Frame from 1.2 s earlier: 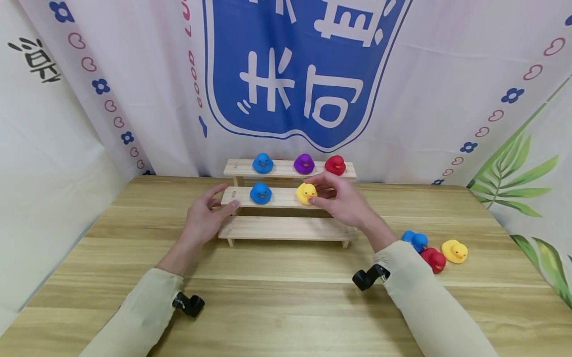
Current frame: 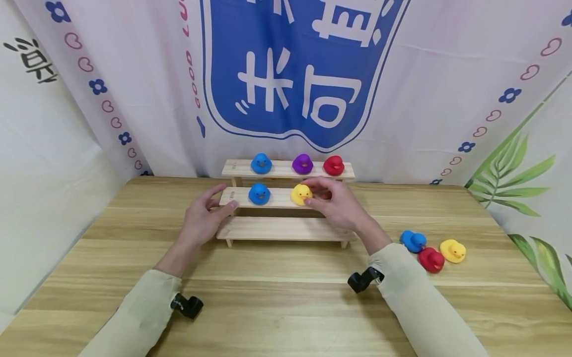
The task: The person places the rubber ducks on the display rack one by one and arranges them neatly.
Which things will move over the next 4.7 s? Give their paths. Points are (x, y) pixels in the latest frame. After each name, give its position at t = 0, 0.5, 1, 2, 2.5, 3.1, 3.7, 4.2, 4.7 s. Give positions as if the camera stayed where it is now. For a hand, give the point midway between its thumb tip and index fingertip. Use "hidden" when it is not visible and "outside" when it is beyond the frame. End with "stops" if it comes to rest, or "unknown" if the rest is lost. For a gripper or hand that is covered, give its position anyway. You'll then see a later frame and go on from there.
right hand: (295, 193) (306, 194) (318, 197) (354, 195) (384, 197) (399, 205) (411, 220) (411, 233) (409, 237)

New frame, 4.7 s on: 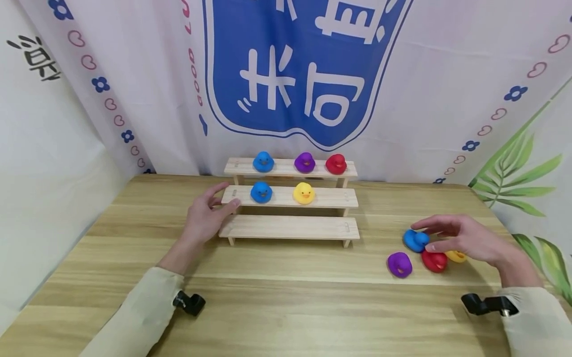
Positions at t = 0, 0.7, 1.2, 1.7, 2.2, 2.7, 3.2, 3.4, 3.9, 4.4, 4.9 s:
blue rubber duck: (416, 240) (411, 234) (410, 233) (410, 222) (409, 218) (409, 216) (410, 215) (409, 215) (409, 213) (404, 208) (388, 200)
right hand: (411, 237) (404, 233) (403, 234) (402, 223) (400, 218) (400, 216) (400, 215) (400, 215) (400, 212) (395, 207) (380, 199)

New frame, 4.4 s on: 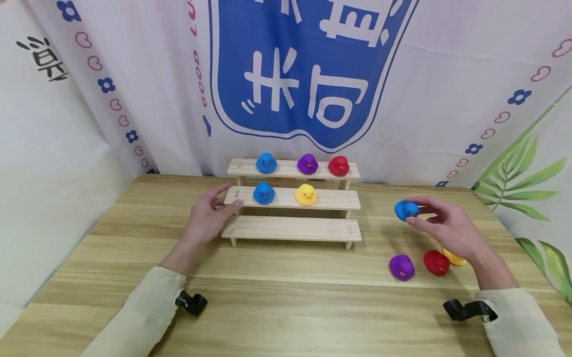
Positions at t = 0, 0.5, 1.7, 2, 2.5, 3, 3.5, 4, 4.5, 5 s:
blue rubber duck: (407, 210) (391, 202) (351, 190) (346, 191) (340, 193) stops
right hand: (398, 209) (382, 201) (344, 188) (337, 190) (333, 192) stops

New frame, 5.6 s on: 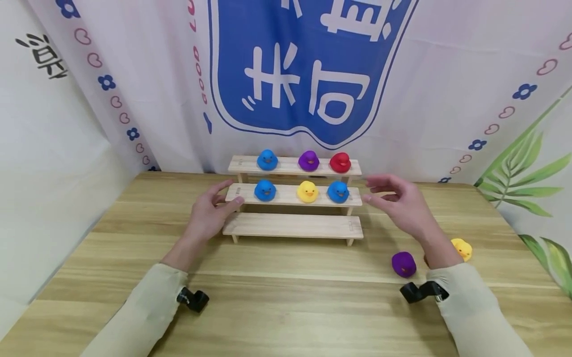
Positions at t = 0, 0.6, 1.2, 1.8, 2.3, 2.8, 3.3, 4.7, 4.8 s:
purple rubber duck: (404, 264) (404, 264) (404, 264) (404, 264) (403, 265) (402, 266) (402, 266) (375, 234) (372, 233)
right hand: (357, 186) (386, 194) (397, 217) (401, 245) (396, 259) (394, 263) (392, 265) (369, 234) (366, 232)

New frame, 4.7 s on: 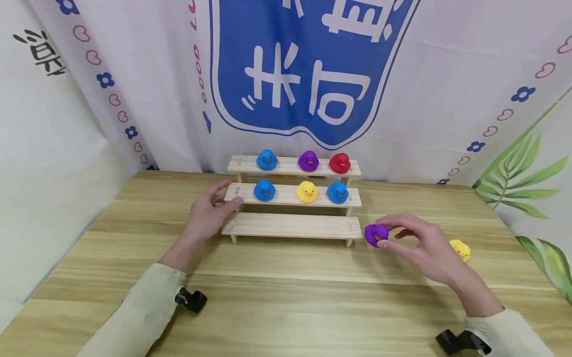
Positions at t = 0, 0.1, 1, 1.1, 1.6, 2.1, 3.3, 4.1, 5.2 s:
purple rubber duck: (376, 234) (373, 233) (342, 222) (339, 222) (324, 219) (312, 218) (282, 223) (269, 230) (266, 227)
right hand: (369, 235) (366, 233) (336, 222) (333, 221) (317, 219) (305, 217) (275, 223) (262, 229) (260, 225)

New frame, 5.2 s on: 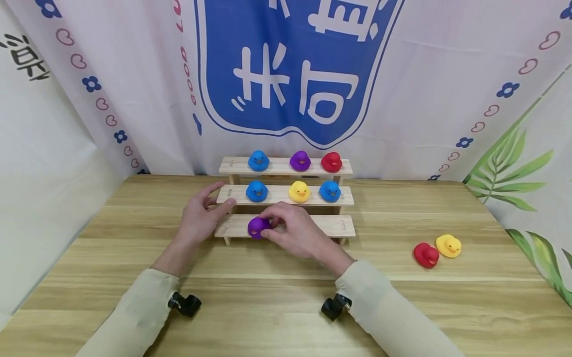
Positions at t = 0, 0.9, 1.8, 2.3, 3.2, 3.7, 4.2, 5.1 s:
right hand: (252, 226) (247, 226) (261, 226) (287, 224) (355, 215) (382, 218) (399, 219) (419, 239)

